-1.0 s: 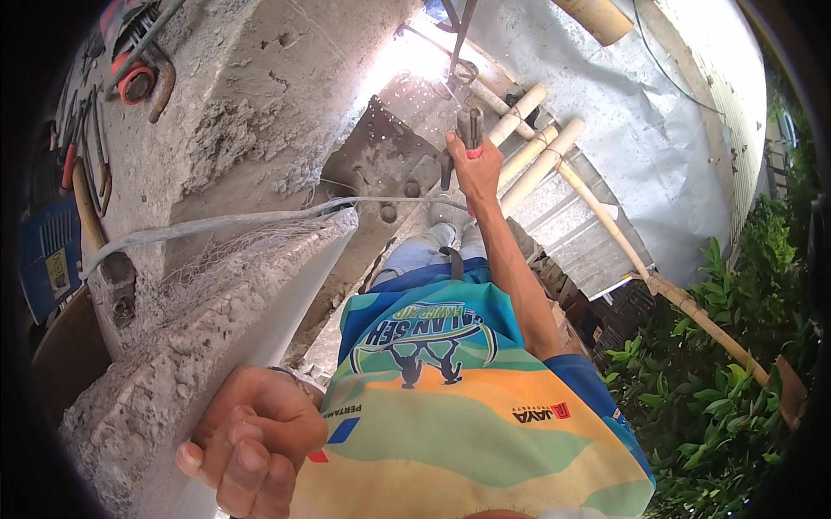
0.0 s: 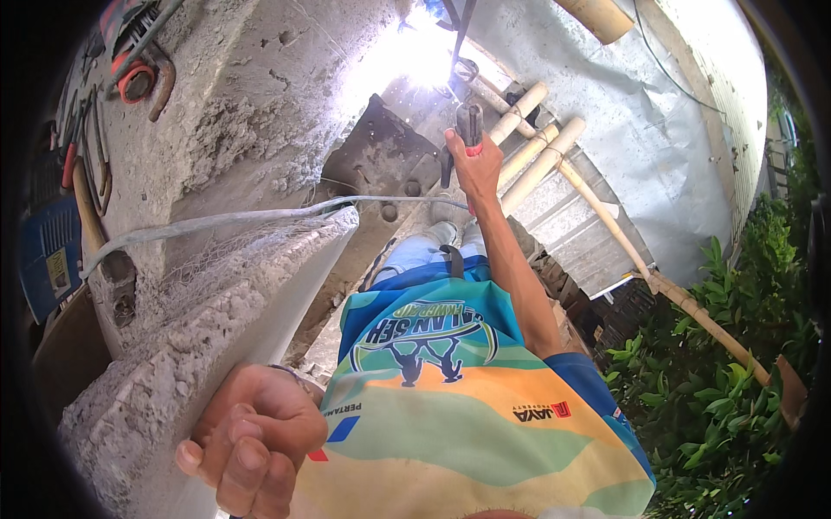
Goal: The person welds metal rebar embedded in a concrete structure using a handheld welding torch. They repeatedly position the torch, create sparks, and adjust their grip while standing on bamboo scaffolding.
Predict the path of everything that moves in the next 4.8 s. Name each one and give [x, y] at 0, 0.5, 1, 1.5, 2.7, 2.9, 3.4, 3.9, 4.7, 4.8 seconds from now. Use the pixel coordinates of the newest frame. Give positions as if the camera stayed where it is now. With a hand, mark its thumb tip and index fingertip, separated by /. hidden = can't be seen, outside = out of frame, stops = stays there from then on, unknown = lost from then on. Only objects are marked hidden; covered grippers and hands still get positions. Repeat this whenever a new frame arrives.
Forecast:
red welding electrode holder with grey cable: [473, 138] [480, 210] [554, 240] hidden [97, 136] stops
left hand: [237, 436]/[257, 462] [232, 364]/[254, 402] [230, 480]/[234, 497] [200, 388]/[198, 397] [167, 414]/[165, 416] [166, 429]/[163, 431] [445, 249]/[439, 236] [415, 229]/[409, 223] [523, 213]/[521, 218] [533, 206]/[530, 210]
right hand: [446, 134]/[461, 142] [457, 223]/[466, 202] [546, 356]/[483, 196] unknown

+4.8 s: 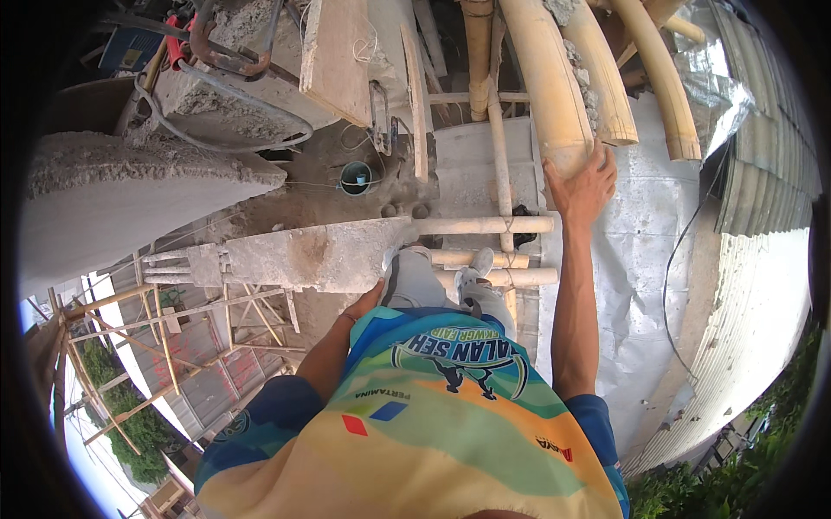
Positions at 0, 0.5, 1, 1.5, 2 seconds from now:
left hand: [388, 278]/[394, 283] [407, 297]/[410, 293] [394, 356]/[393, 357] [385, 348]/[383, 350] [378, 300]/[377, 298]

